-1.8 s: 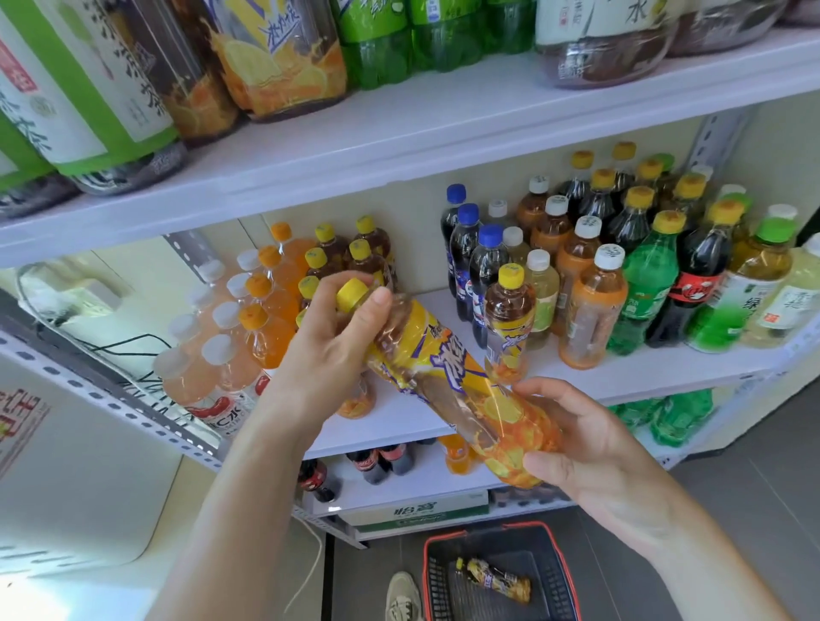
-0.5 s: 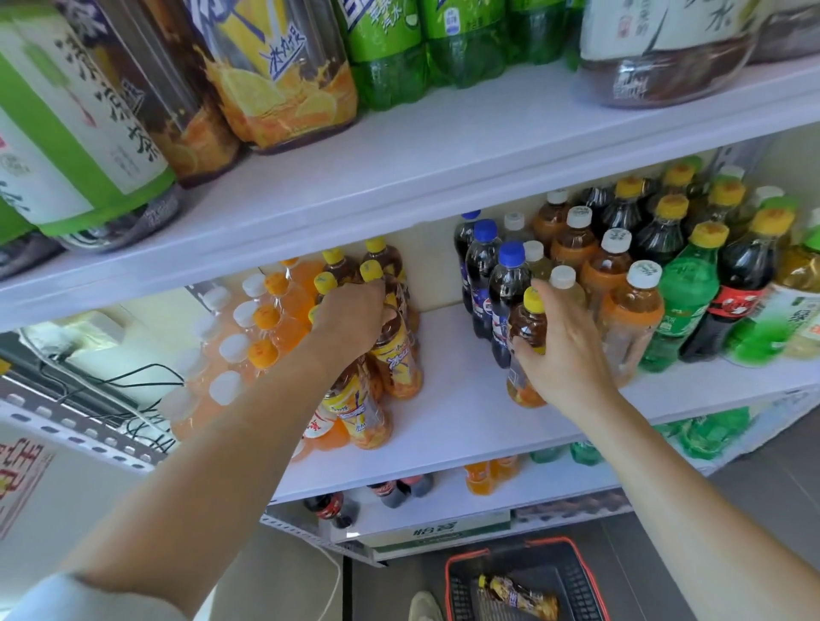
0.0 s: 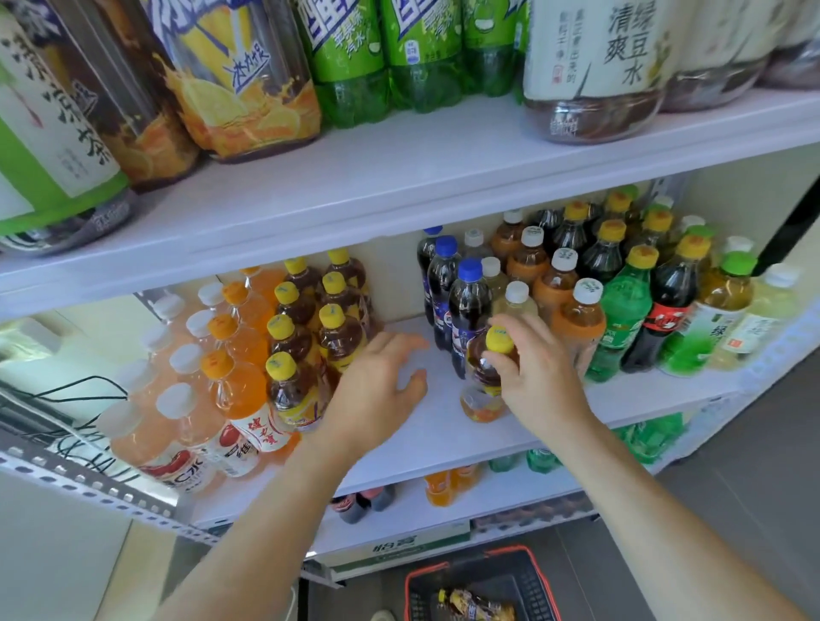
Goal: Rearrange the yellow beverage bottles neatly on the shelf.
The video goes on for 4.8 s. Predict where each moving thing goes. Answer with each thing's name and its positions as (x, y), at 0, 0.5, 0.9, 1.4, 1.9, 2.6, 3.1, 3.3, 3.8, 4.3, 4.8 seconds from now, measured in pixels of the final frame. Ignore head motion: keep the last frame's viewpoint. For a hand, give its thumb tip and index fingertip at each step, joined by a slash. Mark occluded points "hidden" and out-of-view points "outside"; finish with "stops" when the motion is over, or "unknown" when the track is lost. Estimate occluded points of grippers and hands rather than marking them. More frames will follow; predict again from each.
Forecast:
yellow-capped iced tea bottle: (487, 376) (505, 450) (510, 427) (519, 446) (461, 446) (425, 482) (440, 477) (443, 473) (413, 444) (367, 408) (362, 397)
left hand: (419, 372)/(423, 337) (534, 399)/(511, 378) (455, 376)/(458, 351) (452, 377)/(460, 347) (428, 399)/(405, 342) (368, 453)/(371, 349) (353, 346)/(357, 375) (363, 358)/(357, 375) (387, 366)/(374, 363) (364, 371)/(362, 346) (349, 358)/(341, 330)
right hand: (490, 352)/(490, 321) (519, 376)/(521, 296) (544, 516)/(519, 413) (583, 508)/(493, 469) (488, 553)/(512, 452) (513, 543)/(467, 499) (487, 568)/(513, 465) (478, 556)/(504, 454) (424, 505)/(432, 454) (370, 447)/(371, 420) (375, 443)/(378, 404)

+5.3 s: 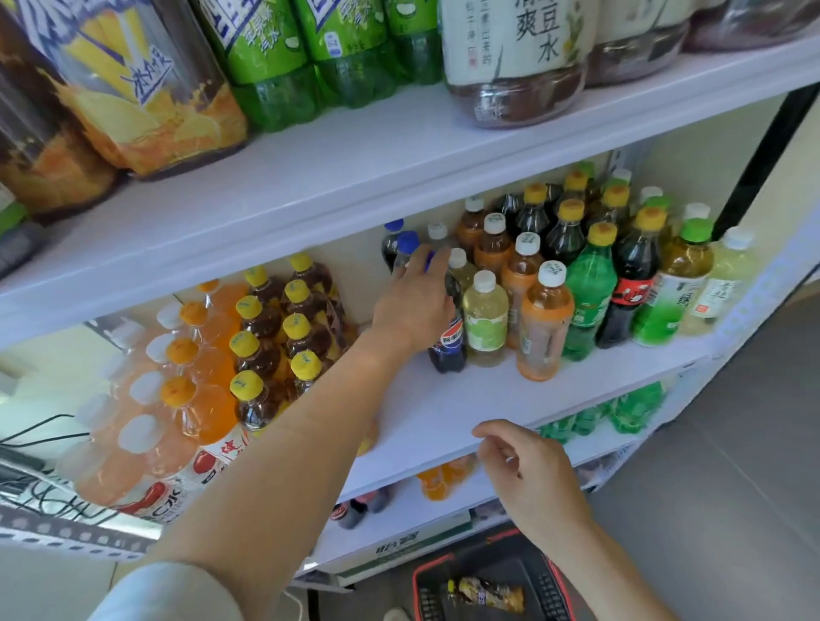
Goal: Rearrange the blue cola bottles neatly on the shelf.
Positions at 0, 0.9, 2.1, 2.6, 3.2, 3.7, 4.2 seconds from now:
blue-capped Pepsi bottle: (443, 327) (448, 448) (448, 505) (447, 557) (451, 519) (453, 444) (370, 309)
left hand: (445, 292)/(443, 246) (328, 378)/(343, 388) (289, 403)/(305, 451) (281, 407)/(308, 405) (348, 357)/(333, 405) (428, 412)/(422, 377) (365, 280)/(353, 269)
right hand: (485, 442)/(471, 434) (569, 468)/(535, 444) (551, 591)/(540, 465) outside/(500, 531) (518, 605)/(496, 495) (459, 511)/(478, 452) (444, 402)/(451, 355)

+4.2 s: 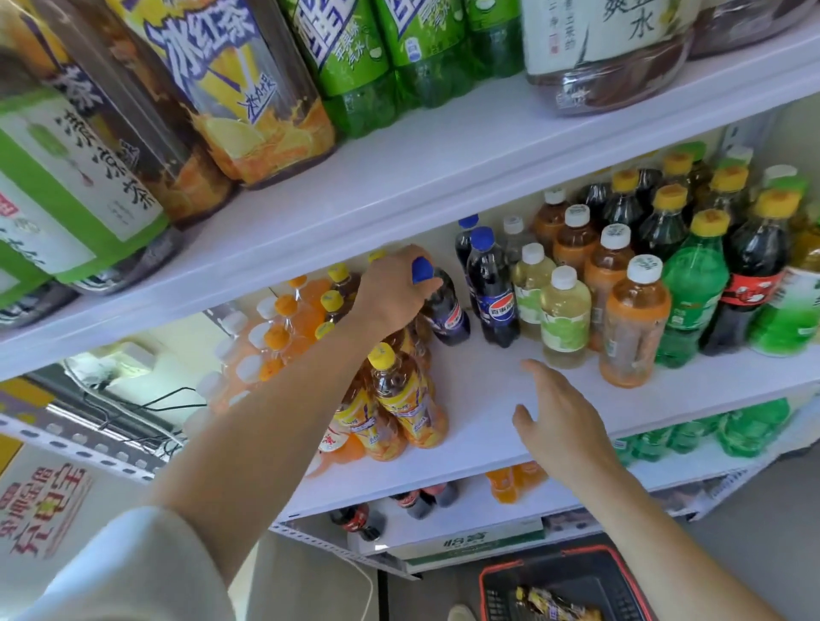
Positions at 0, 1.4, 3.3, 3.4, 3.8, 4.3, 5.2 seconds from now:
blue-capped Pepsi bottle: (442, 305) (442, 288) (453, 294) stops
blue-capped Pepsi bottle: (492, 288) (502, 353) (641, 420) (643, 414) (598, 410) (616, 419) (574, 458)
left hand: (438, 277)/(427, 265) (445, 258)/(425, 240) (644, 405)/(656, 390) (639, 408)/(646, 383) (598, 410)/(586, 369) (602, 372)/(574, 343) (496, 343)/(503, 323)
right hand: (515, 402)/(524, 354) (507, 313)/(506, 283) unknown

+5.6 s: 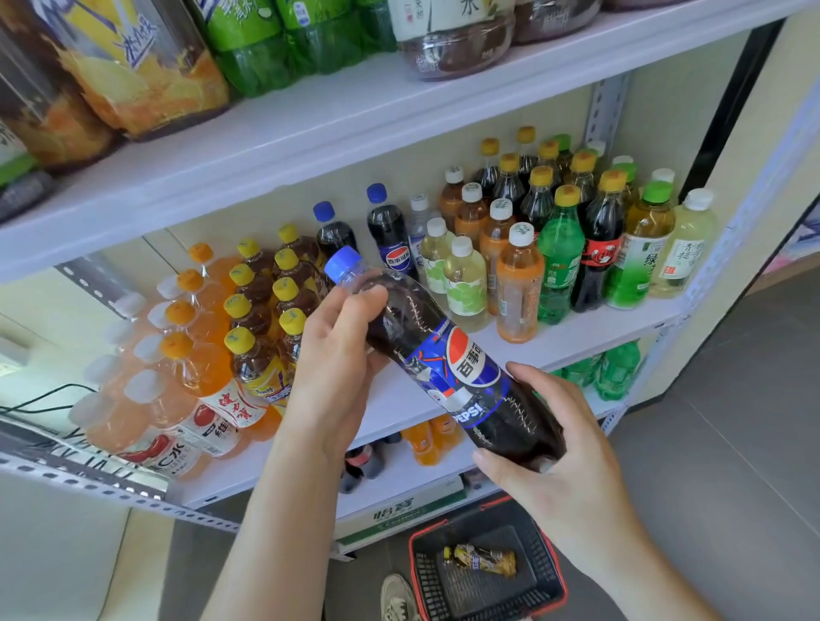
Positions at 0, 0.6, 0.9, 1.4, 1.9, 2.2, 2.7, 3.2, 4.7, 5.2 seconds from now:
blue-capped Pepsi bottle: (448, 365) (440, 349) (399, 289) (353, 266) (353, 266) (336, 260) stops
blue-capped Pepsi bottle: (389, 233) (389, 233) (389, 233) (389, 233) (389, 233) (400, 226) (395, 238) (479, 318) (434, 371) (425, 351)
left hand: (380, 292)/(398, 280) (410, 284)/(398, 296) (388, 286)/(378, 281) (350, 250)/(334, 245) (339, 236)/(327, 214) (389, 211)/(385, 195) (374, 230)/(361, 235) (347, 279)/(374, 286) (292, 257)/(322, 281) (339, 247)/(346, 255)
right hand: (476, 462)/(502, 371) (450, 429)/(468, 363) (449, 371)/(460, 317) (446, 281)/(445, 239) (453, 285)/(450, 246) (453, 284)/(455, 256) (461, 325)/(468, 307) (578, 348)/(551, 333) (589, 364)/(527, 427) (523, 400)/(482, 398)

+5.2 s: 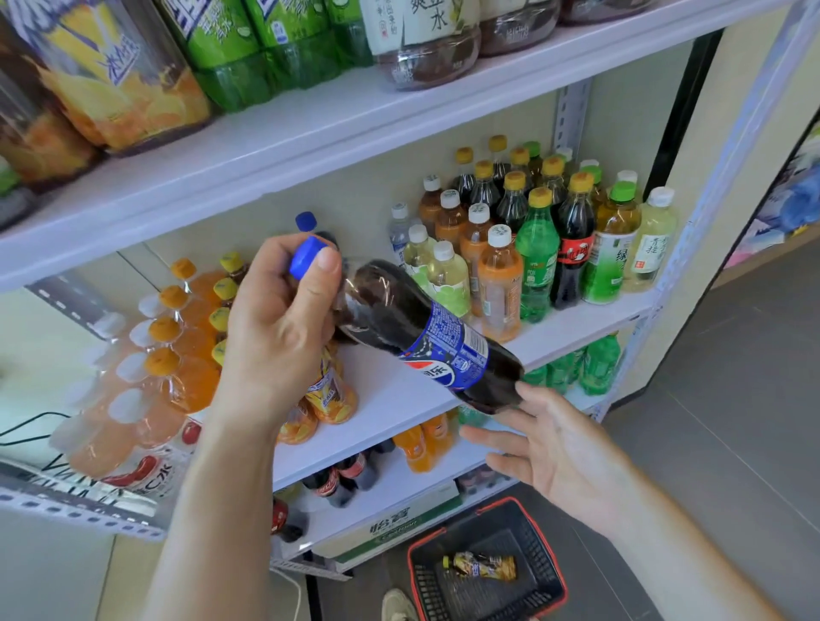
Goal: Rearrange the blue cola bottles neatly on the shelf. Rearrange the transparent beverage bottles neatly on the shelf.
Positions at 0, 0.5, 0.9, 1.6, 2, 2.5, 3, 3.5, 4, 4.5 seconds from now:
blue-capped Pepsi bottle: (416, 332) (429, 324) (466, 320) (428, 345) (386, 365) (378, 366) (372, 348) (342, 315) stops
clear green-grape drink bottle: (448, 282) (448, 282) (448, 282) (448, 282) (448, 282) (448, 282) (448, 282) (448, 282) (443, 296) (451, 314)
left hand: (328, 248)/(334, 256) (365, 225)/(358, 249) (459, 307)/(428, 240) (439, 303)/(428, 290) (330, 297)/(401, 294) (303, 265)/(345, 289) (335, 265)/(330, 286) (338, 279)/(322, 285) (329, 271)/(309, 268) (327, 278)/(306, 241)
right hand: (510, 390)/(472, 392) (449, 385)/(466, 312) (482, 337)/(459, 315) (439, 395)/(445, 327) (444, 386)/(400, 428) (423, 452)/(449, 387) (396, 430)/(413, 365) (423, 315)/(428, 274) (448, 282)/(427, 248) (453, 288)/(443, 278)

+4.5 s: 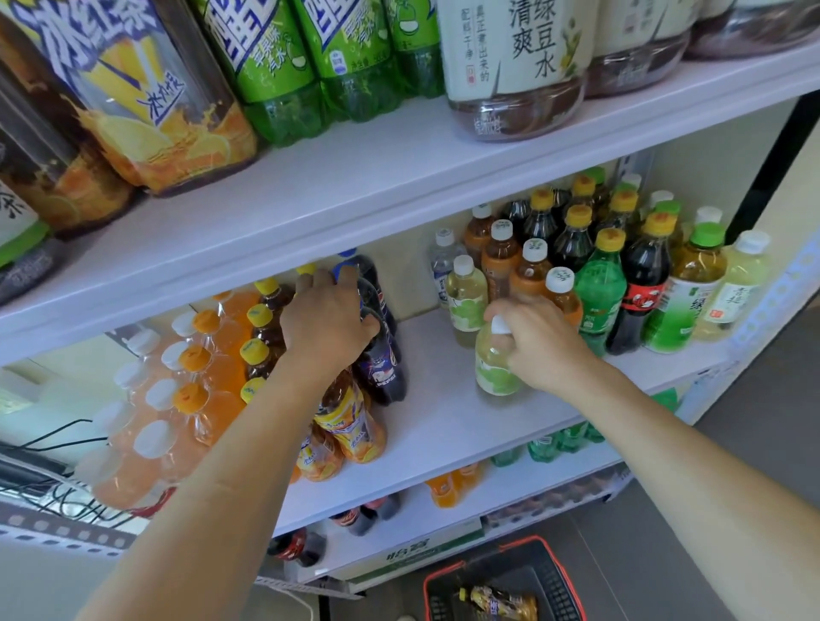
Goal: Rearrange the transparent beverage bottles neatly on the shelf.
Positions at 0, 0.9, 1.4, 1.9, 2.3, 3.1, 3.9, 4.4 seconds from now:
clear green-grape drink bottle: (498, 361) (549, 442) (549, 426) (542, 443) (535, 443) (519, 447) (497, 431) (519, 431)
left hand: (366, 314)/(346, 273) (567, 423)/(549, 386) (571, 396)/(551, 372) (524, 401)/(550, 397) (561, 412)/(510, 373) (457, 373)/(488, 358) (427, 364)/(455, 357) (484, 368)/(475, 379)
right hand: (504, 336)/(492, 323) (615, 450)/(539, 409) (568, 500)/(578, 370) (594, 478)/(541, 444) (525, 539)/(566, 432) (609, 513)/(556, 463) (569, 543)/(577, 425) (545, 505)/(565, 429)

